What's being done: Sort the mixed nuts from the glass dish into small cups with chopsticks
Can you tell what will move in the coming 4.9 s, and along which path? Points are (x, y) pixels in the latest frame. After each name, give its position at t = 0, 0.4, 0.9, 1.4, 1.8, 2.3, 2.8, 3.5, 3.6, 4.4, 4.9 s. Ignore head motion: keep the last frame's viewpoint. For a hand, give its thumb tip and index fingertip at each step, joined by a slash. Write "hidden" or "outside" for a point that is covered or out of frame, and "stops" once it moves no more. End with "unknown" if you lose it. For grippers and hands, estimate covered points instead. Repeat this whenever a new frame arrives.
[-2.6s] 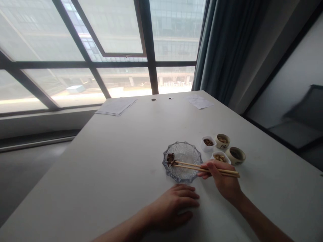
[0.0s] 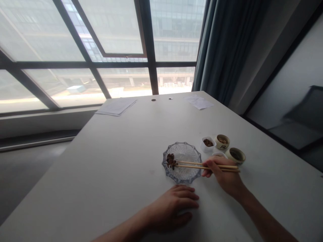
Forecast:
pair of wooden chopsticks: (208, 167) (213, 166) (244, 155) (205, 167) (209, 168) (209, 169) (210, 173) (297, 176) (300, 180) (205, 173) (248, 157)
small dark seed: hidden hidden hidden hidden (178, 163) (177, 163) (178, 162) (238, 147) (237, 153) hidden hidden
right hand: (205, 160)/(202, 169) (218, 156)/(211, 164) (245, 145)/(235, 150) (207, 159)/(201, 166) (210, 160)/(204, 166) (211, 161)/(205, 167) (212, 169)/(204, 172) (317, 170)/(292, 173) (314, 171)/(292, 174) (208, 164)/(200, 172) (255, 148)/(243, 152)

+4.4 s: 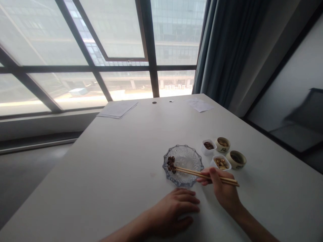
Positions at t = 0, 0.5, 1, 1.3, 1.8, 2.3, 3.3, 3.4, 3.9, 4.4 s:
pair of wooden chopsticks: (206, 176) (249, 161) (209, 176) (205, 179) (205, 178) (243, 164) (207, 176) (208, 176) (293, 176) (273, 184)
small dark seed: hidden hidden hidden hidden hidden hidden (175, 172) (175, 171) (235, 145) hidden
right hand: (209, 168)/(201, 175) (256, 151)/(244, 156) (208, 172)/(203, 177) (206, 173)/(199, 179) (206, 171)/(199, 177) (248, 156)/(234, 159) (210, 169)/(203, 175) (210, 169)/(203, 175) (315, 171)/(290, 176) (272, 176)/(255, 175)

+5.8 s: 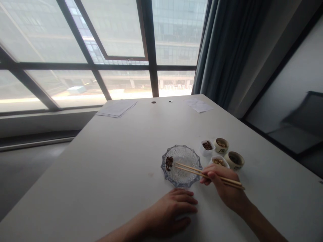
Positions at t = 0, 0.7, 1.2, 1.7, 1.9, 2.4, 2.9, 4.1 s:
pair of wooden chopsticks: (209, 175) (200, 176) (270, 185) (281, 185) (220, 182) (205, 174) (244, 161) (237, 179)
right hand: (208, 171)/(203, 177) (200, 171)/(194, 178) (276, 175)/(257, 176) (286, 179)/(270, 177) (220, 179)/(214, 183) (206, 169)/(200, 175) (246, 153)/(239, 156) (245, 171)/(230, 173)

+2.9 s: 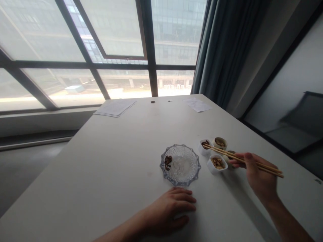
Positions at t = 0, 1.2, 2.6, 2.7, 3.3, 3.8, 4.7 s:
pair of wooden chopsticks: (243, 160) (235, 178) (239, 180) (236, 176) (235, 171) (211, 165) (205, 162)
cut glass dish: (180, 165) (180, 165) (180, 165) (180, 165) (180, 164) (164, 174) (164, 174)
left hand: (188, 224)/(199, 215) (188, 224)/(199, 215) (188, 223)/(200, 215) (187, 222)/(200, 215) (166, 164)/(164, 156) (148, 171)/(146, 163) (138, 169)/(138, 163)
right hand: (245, 152)/(238, 155) (244, 170)/(229, 172) (237, 173)/(228, 176) (234, 170)/(225, 173) (233, 166)/(225, 167) (209, 162)/(205, 168) (203, 158)/(199, 166)

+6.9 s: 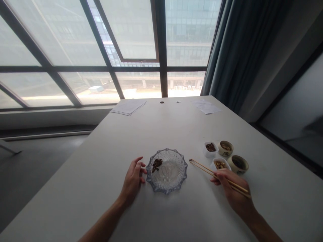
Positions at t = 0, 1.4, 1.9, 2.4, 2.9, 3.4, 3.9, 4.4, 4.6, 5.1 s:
pair of wooden chopsticks: (220, 177) (303, 205) (285, 196) (204, 177) (207, 181) (206, 181) (303, 204) (289, 194) (298, 199) (204, 184)
cut glass dish: (167, 171) hidden (180, 170) (184, 170) stops
small dark seed: (191, 161) (242, 154) hidden hidden hidden hidden hidden hidden hidden hidden
small dark seed: hidden hidden hidden hidden (176, 165) (176, 164) (237, 156) hidden hidden hidden
right hand: (218, 174)/(213, 176) (305, 196)/(284, 189) (284, 186)/(267, 184) (204, 174)/(197, 179) (206, 176)/(199, 180) (206, 177)/(199, 182) (307, 193)/(289, 190) (285, 181)/(275, 183) (293, 185)/(283, 188) (202, 182)/(197, 187)

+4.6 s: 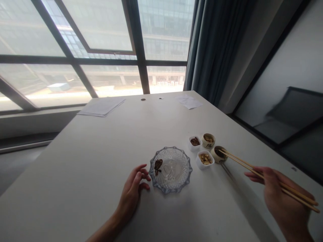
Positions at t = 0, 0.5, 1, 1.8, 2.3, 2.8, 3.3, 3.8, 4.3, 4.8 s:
pair of wooden chopsticks: (269, 179) (190, 182) (193, 184) (195, 187) (199, 186) (200, 189) (205, 185) (270, 175) (201, 183) (186, 179)
small dark seed: hidden (160, 172) (161, 172) (163, 173) (165, 174) (165, 175) (166, 170) hidden hidden hidden
right hand: (265, 168)/(257, 171) (189, 181)/(184, 187) (190, 181)/(184, 189) (194, 183)/(187, 189) (198, 181)/(193, 187) (197, 184)/(192, 193) (207, 178)/(200, 184) (271, 165)/(262, 167) (201, 180)/(194, 184) (185, 176)/(179, 180)

